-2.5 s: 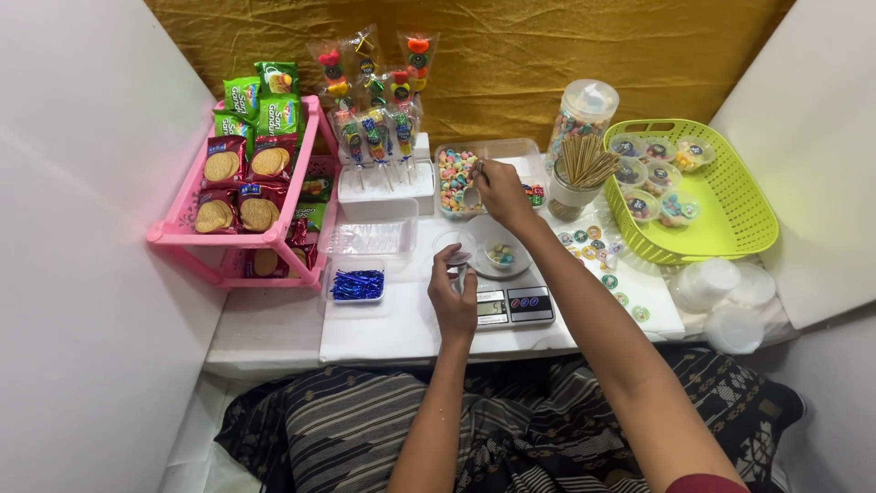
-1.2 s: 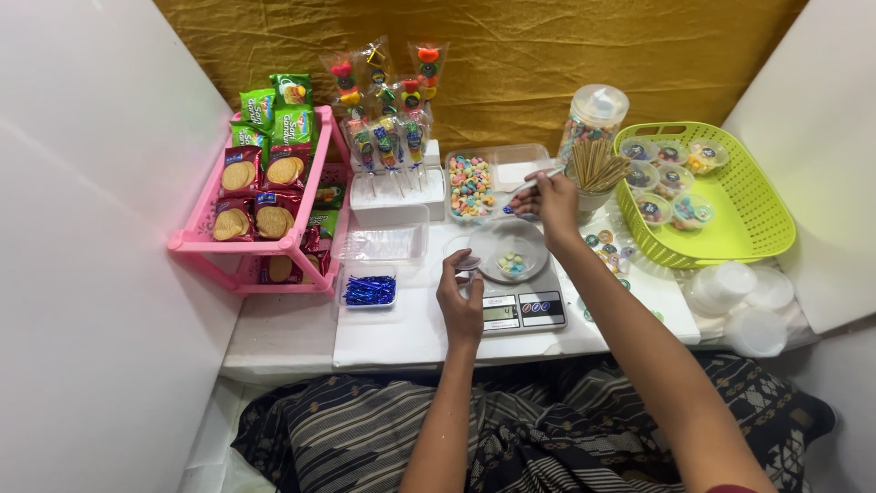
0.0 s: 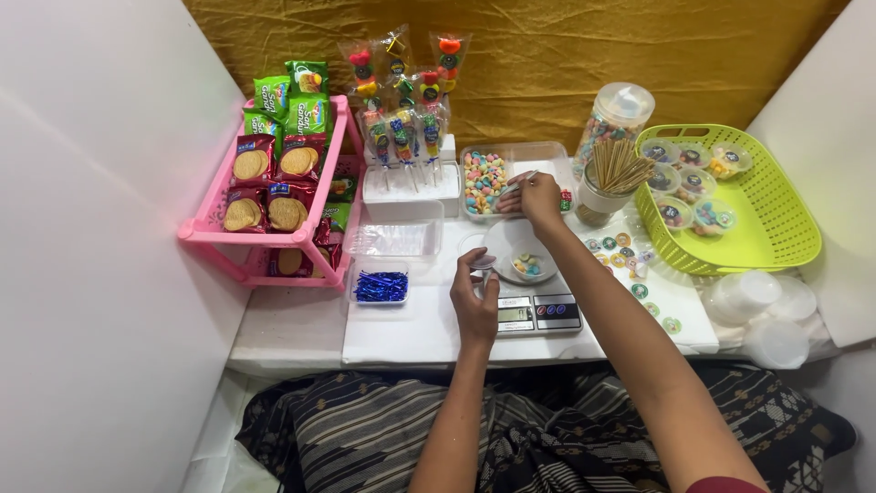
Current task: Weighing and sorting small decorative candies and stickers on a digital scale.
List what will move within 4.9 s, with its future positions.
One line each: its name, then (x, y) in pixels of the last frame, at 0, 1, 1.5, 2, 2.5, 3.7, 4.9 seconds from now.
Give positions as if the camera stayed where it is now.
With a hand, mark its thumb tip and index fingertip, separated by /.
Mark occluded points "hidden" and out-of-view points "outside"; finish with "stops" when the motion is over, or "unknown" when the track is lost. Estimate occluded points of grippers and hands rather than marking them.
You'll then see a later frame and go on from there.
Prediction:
metal spoon: (515, 188) (570, 246) (562, 264) (572, 261) (555, 276) (563, 270) (568, 265)
right hand: (522, 179)/(509, 185) (585, 241)/(567, 243) (581, 263)/(561, 264) (593, 262)/(570, 261) (572, 270)/(550, 275) (582, 274)/(555, 276) (589, 261)/(561, 264)

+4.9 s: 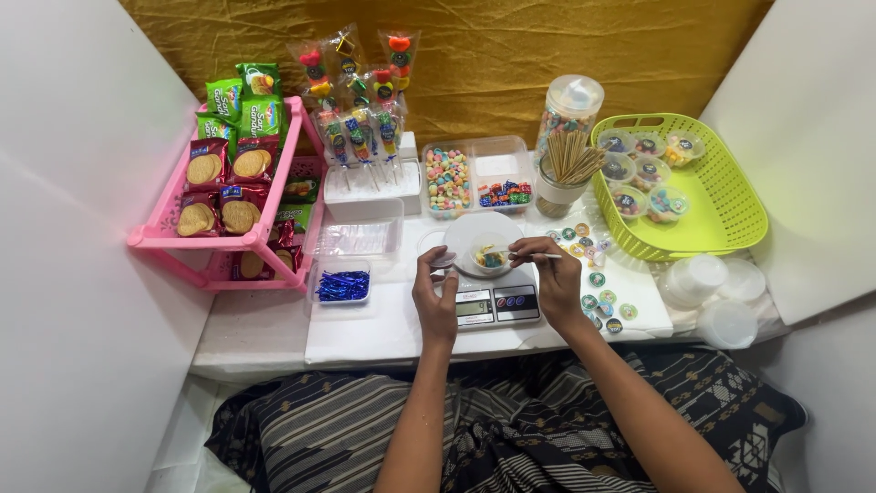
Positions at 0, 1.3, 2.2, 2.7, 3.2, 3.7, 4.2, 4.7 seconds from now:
metal spoon: (521, 256) (515, 259) (516, 260) (514, 261) (514, 262) (518, 243) (462, 181) (477, 186)
right hand: (539, 251)/(516, 256) (529, 276)/(513, 269) (525, 284)/(509, 271) (524, 282)/(509, 272) (521, 282)/(506, 271) (536, 257)/(514, 250) (462, 171)/(459, 185) (493, 167)/(478, 181)

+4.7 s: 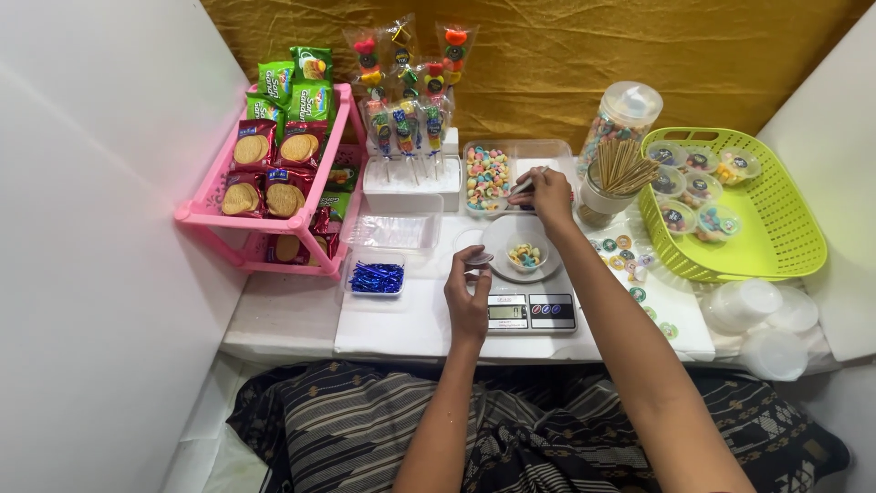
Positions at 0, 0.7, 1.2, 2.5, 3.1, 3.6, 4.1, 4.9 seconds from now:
metal spoon: (517, 189) (573, 228) (551, 269) (559, 267) (573, 240) (507, 184) (516, 182) (525, 185)
right hand: (537, 171)/(519, 184) (626, 211)/(591, 220) (565, 272)/(547, 270) (572, 269)/(550, 275) (585, 237)/(567, 239) (504, 171)/(499, 187) (519, 174)/(507, 182) (543, 178)/(526, 178)

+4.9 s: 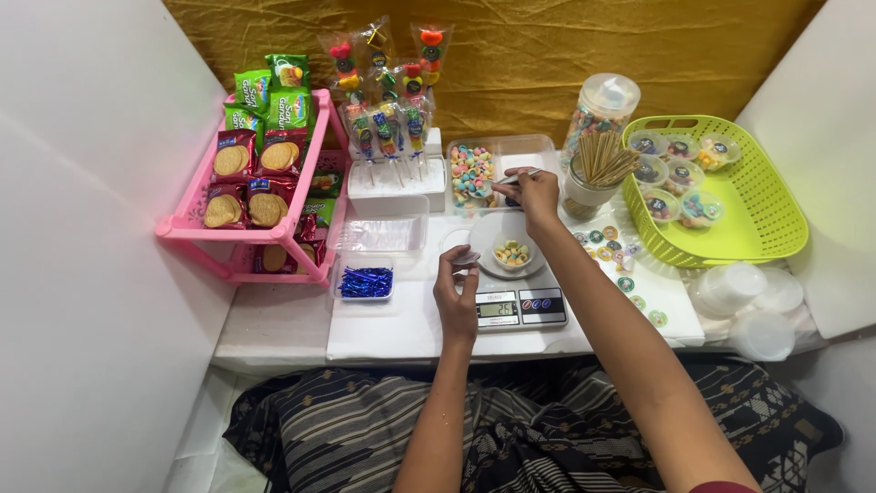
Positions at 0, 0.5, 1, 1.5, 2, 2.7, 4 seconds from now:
metal spoon: (508, 181) (503, 188) (512, 184) (558, 240) (551, 253) (551, 257) (568, 243)
right hand: (525, 173)/(508, 174) (513, 179)/(499, 180) (529, 177)/(514, 176) (583, 233)/(564, 231) (566, 251)/(547, 249) (573, 253)/(549, 258) (597, 242)/(567, 238)

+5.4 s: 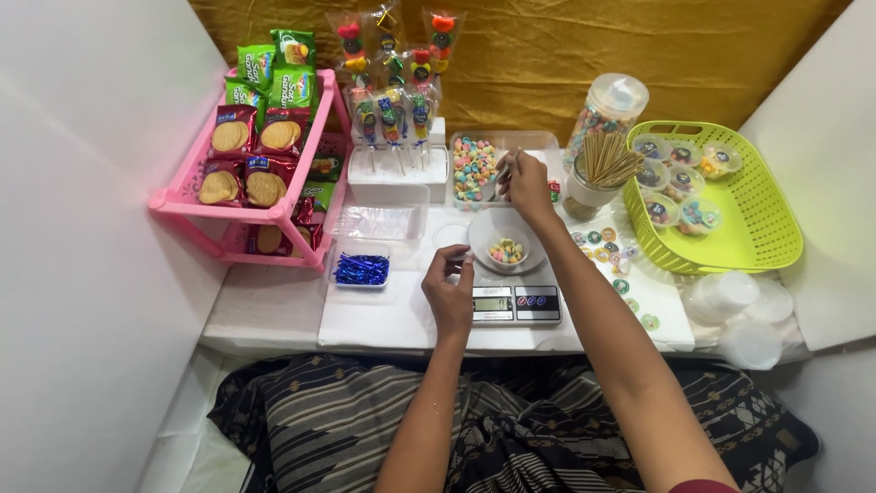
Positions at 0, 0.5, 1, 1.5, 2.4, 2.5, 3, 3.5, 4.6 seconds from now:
metal spoon: (500, 173) (502, 173) (550, 208) (532, 258) (535, 255) (533, 259) (534, 253) (505, 176) (537, 189)
right hand: (511, 155)/(497, 169) (525, 163)/(507, 165) (595, 201)/(568, 202) (548, 260)/(530, 254) (559, 265)/(535, 258) (553, 265)/(531, 260) (557, 256)/(533, 252) (508, 167)/(502, 173) (572, 183)/(548, 182)

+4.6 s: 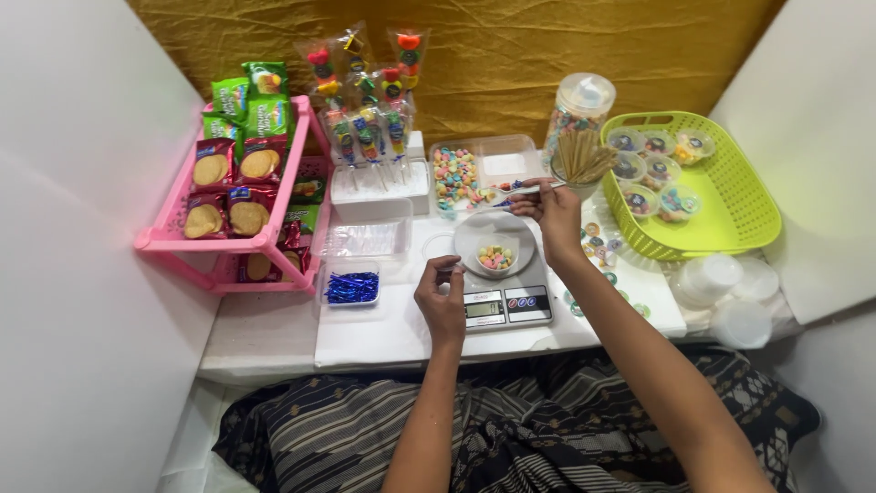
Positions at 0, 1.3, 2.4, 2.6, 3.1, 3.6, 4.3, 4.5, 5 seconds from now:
metal spoon: (516, 192) (522, 250) (519, 263) (514, 262) (529, 232) (479, 190) (481, 192) (485, 192) (504, 191)
right hand: (549, 183)/(526, 185) (534, 274)/(519, 263) (533, 273)/(516, 265) (529, 275)/(512, 270) (548, 235)/(528, 229) (486, 178)/(474, 188) (481, 187)/(471, 189) (488, 189)/(478, 190) (518, 185)/(504, 182)

